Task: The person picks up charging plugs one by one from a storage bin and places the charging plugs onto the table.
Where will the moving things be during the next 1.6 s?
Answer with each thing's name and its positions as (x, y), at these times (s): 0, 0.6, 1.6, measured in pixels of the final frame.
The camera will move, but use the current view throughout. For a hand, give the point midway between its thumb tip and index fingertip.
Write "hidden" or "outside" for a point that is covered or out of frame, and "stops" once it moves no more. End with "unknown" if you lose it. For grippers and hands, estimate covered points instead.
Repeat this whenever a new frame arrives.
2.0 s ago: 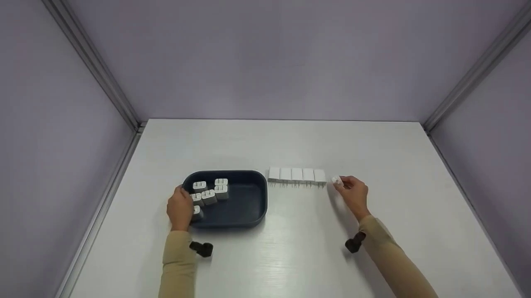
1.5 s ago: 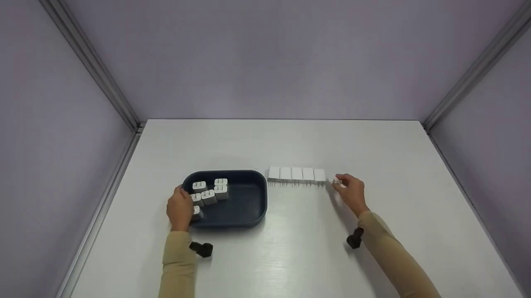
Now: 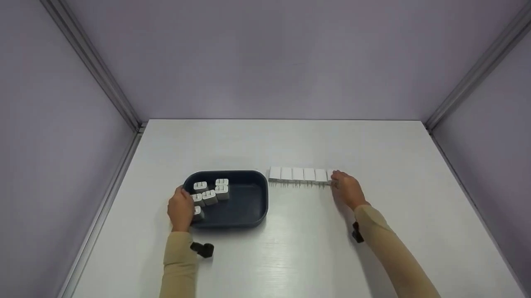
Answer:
right hand: (332, 180) (331, 179) (302, 196)

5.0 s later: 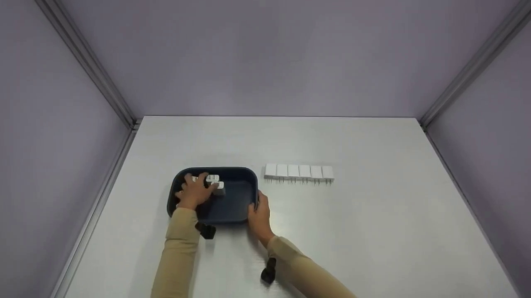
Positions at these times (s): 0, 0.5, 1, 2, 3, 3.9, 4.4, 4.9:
white charging plug: (212, 178) (223, 181) (241, 189) stops
white charging plug: (195, 180) (205, 181) (212, 183) (228, 188) stops
white charging plug: (219, 188) (222, 190) (239, 197) stops
white charging plug: (189, 194) (188, 192) (206, 195) (215, 199) stops
left hand: (213, 177) (220, 180) (238, 187) (209, 192) (183, 182) (176, 185) stops
right hand: (255, 194) (255, 195) (255, 194) (253, 195) (255, 195) (255, 193) (250, 188) (242, 187)

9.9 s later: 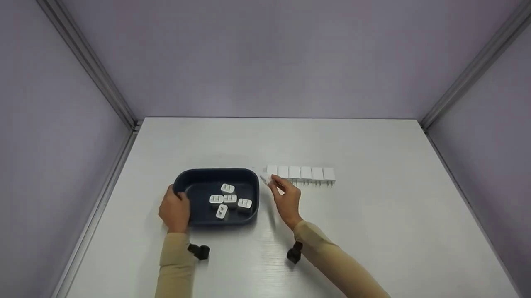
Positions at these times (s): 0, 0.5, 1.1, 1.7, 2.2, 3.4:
right hand: (271, 178) (271, 184) (268, 188) (268, 192) (268, 194) (260, 190)

